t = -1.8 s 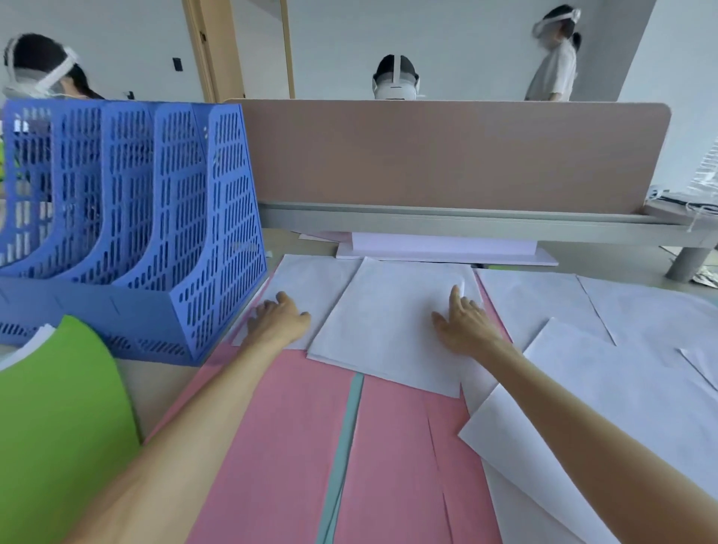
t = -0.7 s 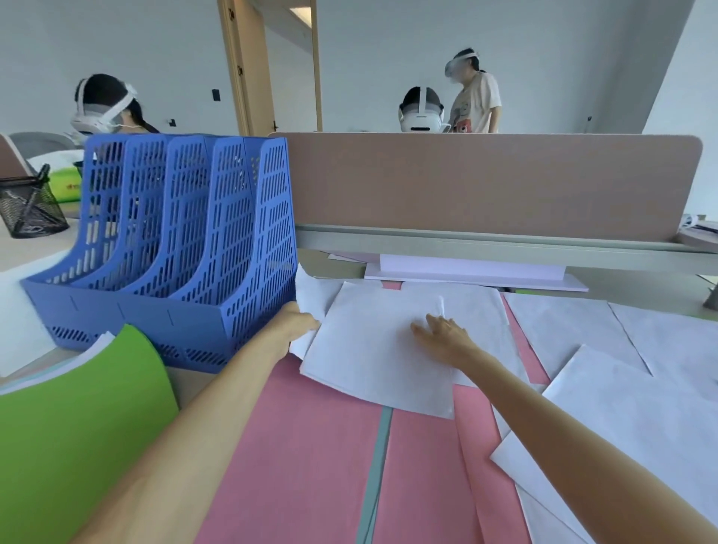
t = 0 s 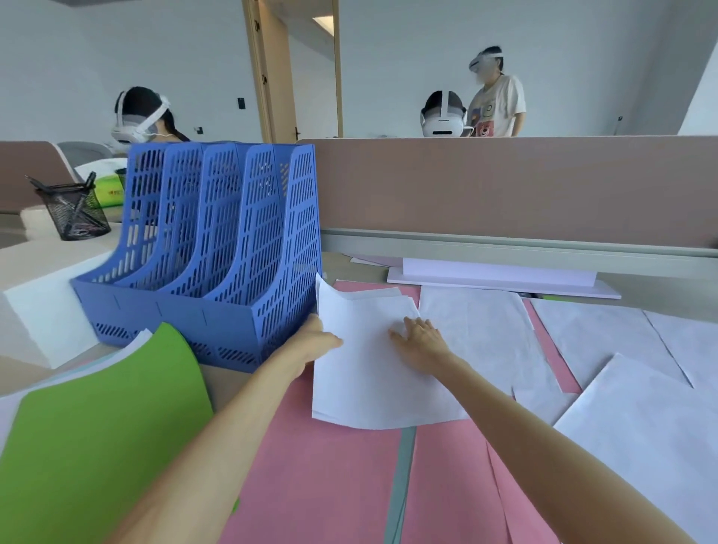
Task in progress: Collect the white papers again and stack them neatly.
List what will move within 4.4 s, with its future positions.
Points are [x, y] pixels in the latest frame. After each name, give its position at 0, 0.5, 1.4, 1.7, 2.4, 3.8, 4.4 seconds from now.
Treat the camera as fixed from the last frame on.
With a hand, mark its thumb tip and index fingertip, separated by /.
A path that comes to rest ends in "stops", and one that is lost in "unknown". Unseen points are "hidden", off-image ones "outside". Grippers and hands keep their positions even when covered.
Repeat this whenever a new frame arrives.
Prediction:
stack of white papers: [372, 359] [383, 301] [462, 341] [470, 322] [389, 382] [385, 390] [385, 390]
bunch of white sheets: [651, 437] [651, 437] [651, 437] [651, 437] [651, 437] [681, 529] [649, 506]
left hand: [345, 340]/[327, 322] [345, 277]/[338, 269] [408, 319]/[388, 297] [411, 320]/[409, 318] [349, 353]/[340, 329] [585, 472]/[560, 441] [582, 462]/[540, 417]
right hand: [393, 331]/[405, 331] [418, 298]/[421, 291] [511, 323]/[502, 298] [502, 284]/[517, 260] [478, 344]/[480, 325] [713, 543]/[717, 485] outside

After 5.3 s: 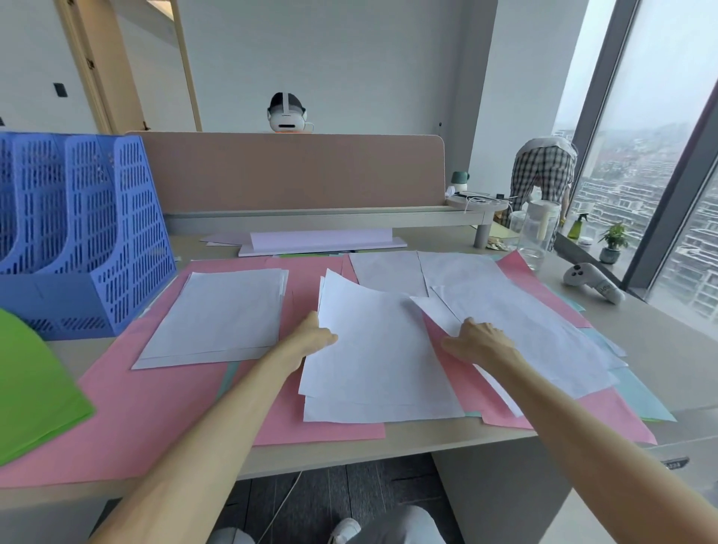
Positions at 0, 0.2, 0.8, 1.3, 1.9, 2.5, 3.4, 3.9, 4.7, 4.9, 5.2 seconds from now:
bunch of white sheets: [376, 353] [378, 355] [407, 351] [421, 354] [415, 351] [330, 308] [238, 305] stops
pair of white sheets: [389, 271] [389, 271] [389, 271] [389, 271] [389, 271] [389, 271] [389, 271] [397, 279] [403, 282] [405, 280] [369, 262]
left hand: [334, 336]/[321, 321] [335, 337]/[325, 324] [337, 323]/[323, 319] [371, 334]/[354, 325] [376, 329]/[363, 310] [295, 292]/[288, 283] [326, 277]/[325, 267] [369, 276]/[369, 271] [371, 273]/[376, 276] [383, 276]/[375, 272] [335, 249]/[337, 239]
right hand: [453, 344]/[467, 338] [468, 334]/[466, 331] [439, 320]/[457, 326] [461, 324]/[476, 333] [448, 315]/[455, 318] [369, 297]/[371, 285] [388, 273]/[391, 265] [444, 284]/[441, 285] [402, 273]/[403, 280] [399, 281]/[400, 280] [396, 253]/[414, 256]

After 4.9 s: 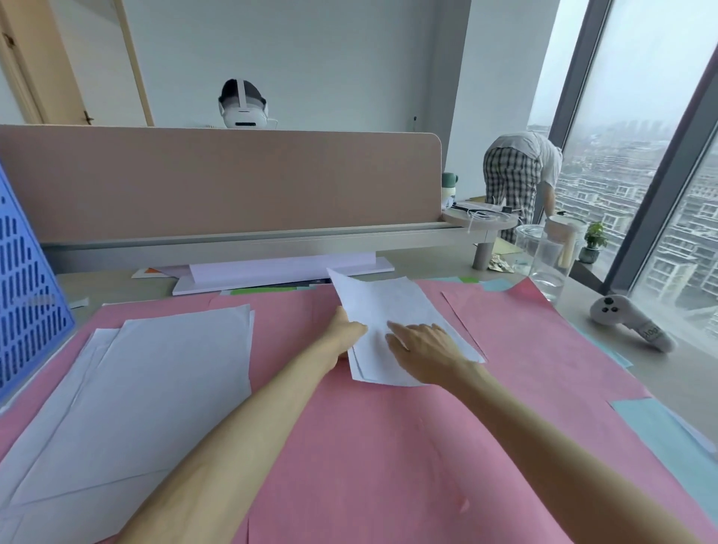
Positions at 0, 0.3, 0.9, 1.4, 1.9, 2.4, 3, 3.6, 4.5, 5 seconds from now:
stack of white papers: [50, 415] [50, 415] [161, 412] [165, 401] [157, 301] [197, 290] [176, 296] [182, 297] [186, 311] [168, 316]
pair of white sheets: [398, 325] [345, 308] hidden hidden hidden hidden hidden hidden hidden hidden
left hand: [370, 327]/[359, 318] [303, 299]/[305, 281] [21, 435]/[7, 436] [59, 413]/[55, 399] [77, 327]/[103, 327] [87, 293]/[77, 298] [24, 225]/[26, 225] [35, 248]/[23, 233] [72, 326]/[61, 305] [19, 206]/outside
right hand: [393, 335]/[393, 329] [388, 297]/[410, 295] [204, 365]/[237, 342] [188, 368]/[205, 352] [166, 289]/[162, 273] [243, 272]/[242, 255] [215, 230]/[235, 220] [231, 267]/[226, 248] [230, 333]/[234, 303] [202, 332]/[205, 314]

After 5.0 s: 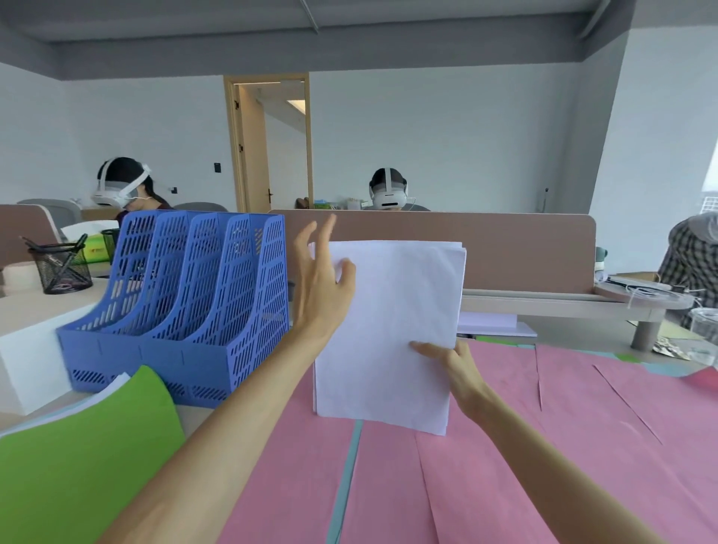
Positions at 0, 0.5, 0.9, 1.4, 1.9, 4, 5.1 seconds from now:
stack of white papers: [387, 334] [387, 336] [383, 334] [376, 331] [183, 371] [2, 509] [39, 501]
stack of green papers: [84, 466] [84, 466] [84, 466] [84, 466] [84, 466] [3, 480] [76, 450]
left hand: [342, 259]/[331, 216] [374, 270]/[399, 230] [324, 304]/[290, 273] [324, 333]/[322, 335] [121, 375]/[138, 372] outside outside
right hand: [413, 348]/[408, 338] [409, 352]/[403, 341] [412, 352]/[407, 343] [410, 347]/[403, 355] [241, 355]/[234, 361] [116, 381]/[102, 382] [125, 381]/[123, 370]

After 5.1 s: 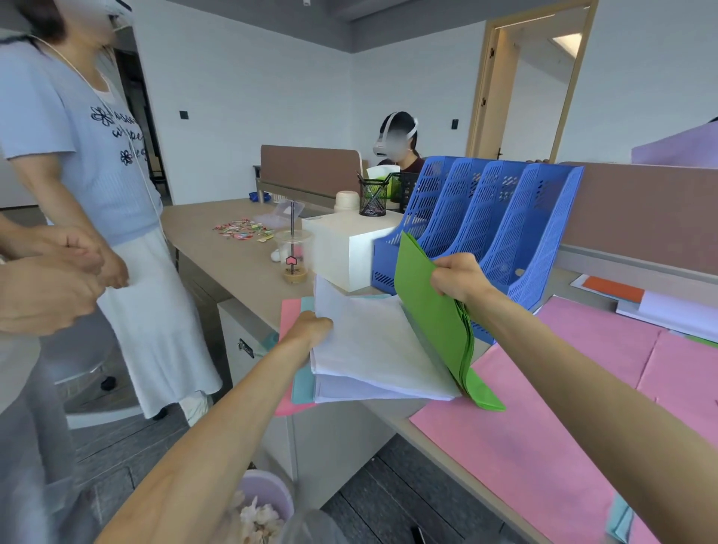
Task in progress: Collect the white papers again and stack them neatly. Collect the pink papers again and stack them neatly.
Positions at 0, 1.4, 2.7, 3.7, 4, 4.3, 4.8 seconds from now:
stack of white papers: [376, 345] [360, 358] [366, 294] stops
stack of green papers: [440, 320] [412, 353] [402, 351] stops
stack of pink papers: [527, 449] [527, 449] [527, 449] [544, 442] [601, 405] [602, 367] [590, 354]
left hand: [327, 327]/[328, 326] [329, 335]/[322, 329] [413, 324]/[435, 316] [599, 411]/[561, 355] [594, 360]/[567, 337] [566, 343]/[542, 336] [556, 323]/[540, 315]
right hand: [445, 286]/[435, 279] [385, 333]/[383, 327] [465, 325]/[462, 323] [630, 396]/[651, 399] [681, 380]/[717, 369] [689, 353]/[716, 343] [642, 339]/[650, 340]

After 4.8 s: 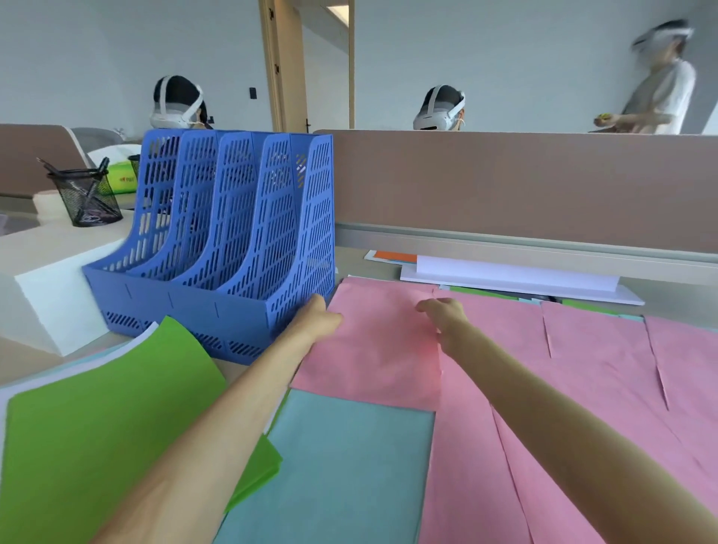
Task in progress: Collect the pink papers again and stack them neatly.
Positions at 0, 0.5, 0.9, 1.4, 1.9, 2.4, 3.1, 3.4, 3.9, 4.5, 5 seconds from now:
stack of pink papers: [376, 342] [392, 329] [450, 329] [615, 479] outside outside outside outside [505, 404] [494, 369] [497, 362]
left hand: [339, 319]/[326, 312] [368, 270]/[370, 275] [409, 227]/[413, 241] [481, 426]/[476, 442] [464, 465]/[452, 433] [454, 469]/[476, 466] [471, 456]/[457, 439] [443, 414]/[444, 391] [432, 342]/[427, 332] [435, 327]/[431, 323] [437, 317]/[428, 300]
right hand: [415, 310]/[424, 306] [420, 306]/[422, 316] [450, 295]/[448, 314] [654, 441]/[649, 404] [656, 517]/[659, 447] [654, 507]/[657, 473] [663, 541]/[642, 520] [675, 499]/[668, 493] [550, 381]/[551, 363] [517, 363]/[519, 340] [515, 355]/[519, 337]

